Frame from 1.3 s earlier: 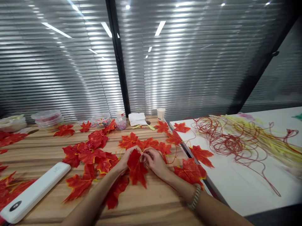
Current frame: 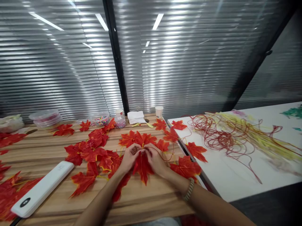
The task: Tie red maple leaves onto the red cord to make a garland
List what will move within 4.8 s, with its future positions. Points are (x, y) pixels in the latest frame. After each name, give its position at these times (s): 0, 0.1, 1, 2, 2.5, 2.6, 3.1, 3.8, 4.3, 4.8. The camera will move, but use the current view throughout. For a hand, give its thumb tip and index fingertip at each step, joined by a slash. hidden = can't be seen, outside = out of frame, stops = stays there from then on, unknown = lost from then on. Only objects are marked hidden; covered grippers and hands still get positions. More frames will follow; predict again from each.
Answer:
left hand: (143, 151)/(141, 150) (144, 151)/(141, 148) (145, 152)/(144, 148) (145, 151)/(147, 146) (145, 156)/(145, 145) (145, 155)/(145, 145) (145, 153)/(144, 142) (144, 153)/(143, 143) (145, 153)/(145, 146) (146, 156)/(147, 149)
right hand: (146, 150)/(142, 150) (146, 150)/(142, 150) (146, 148)/(144, 149) (145, 145)/(144, 145) (143, 148)/(144, 143) (143, 147)/(144, 144) (144, 147)/(141, 144) (145, 152)/(139, 144) (144, 150)/(142, 140) (144, 146)/(142, 146)

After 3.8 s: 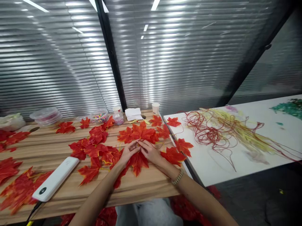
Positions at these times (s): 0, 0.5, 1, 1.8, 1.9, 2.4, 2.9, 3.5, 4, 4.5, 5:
red cord garland with maple leaves: (151, 134) (152, 136) (152, 134) (156, 140) (159, 136) (153, 140) (155, 131) (154, 131) (150, 136) stops
red maple leaf: (138, 161) (137, 161) (139, 164) (132, 132) (140, 119) (139, 132) stops
red maple leaf: hidden hidden hidden hidden hidden (122, 145) (120, 144) (129, 151) (133, 156) (132, 158) (131, 157)
left hand: (140, 149)/(140, 141) (141, 150)/(141, 143) (142, 152)/(144, 145) (139, 121)/(139, 114) (144, 112)/(145, 106) (142, 123)/(143, 121) (127, 128)/(126, 130) (133, 137)/(133, 137) (135, 142)/(133, 139) stops
right hand: (141, 149)/(136, 142) (141, 147)/(138, 138) (140, 144)/(139, 144) (163, 182)/(157, 183) (164, 172)/(157, 169) (159, 148)/(155, 146) (147, 131)/(146, 129) (142, 138)/(140, 135) (138, 142)/(136, 141) stops

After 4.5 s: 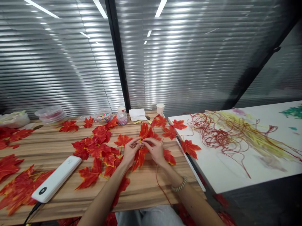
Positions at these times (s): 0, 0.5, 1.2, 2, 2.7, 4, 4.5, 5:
red maple leaf: (140, 157) (139, 156) (139, 156) (140, 156) (139, 156) (132, 156) (133, 157) (135, 156)

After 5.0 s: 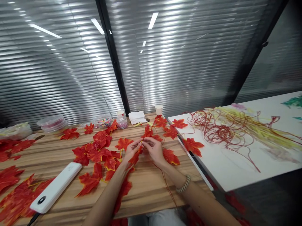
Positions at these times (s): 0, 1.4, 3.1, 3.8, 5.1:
red cord garland with maple leaves: (158, 135) (160, 135) (148, 138) (153, 133) (162, 129)
red maple leaf: (135, 156) (140, 154) (136, 139) (143, 134) hidden
red maple leaf: (124, 144) (124, 144) hidden (120, 128) (142, 154)
right hand: (143, 143)/(142, 140) (144, 141)/(144, 140) (139, 151)/(139, 155) (156, 131)/(157, 129) (159, 128)/(161, 124)

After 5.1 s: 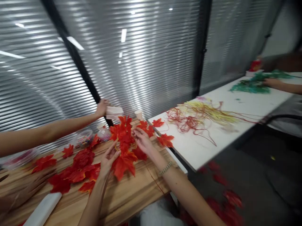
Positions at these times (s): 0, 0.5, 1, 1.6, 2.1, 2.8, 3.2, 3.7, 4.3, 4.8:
red cord garland with maple leaves: (137, 134) (142, 129) (143, 130) (137, 136) stops
red maple leaf: (124, 162) hidden hidden (130, 157) (129, 159) stops
right hand: (134, 133)/(135, 129) (133, 130)/(133, 125) (133, 133)/(133, 129) (127, 145)/(126, 141) (125, 147)/(124, 145) stops

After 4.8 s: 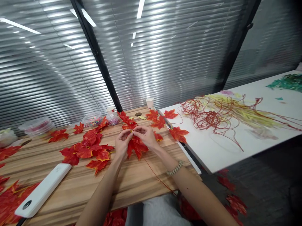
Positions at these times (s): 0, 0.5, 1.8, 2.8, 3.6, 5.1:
left hand: (134, 134)/(131, 130) (132, 133)/(129, 129) (133, 134)/(131, 130) (131, 135)/(135, 132) (131, 136)/(136, 132) (134, 136)/(138, 134)

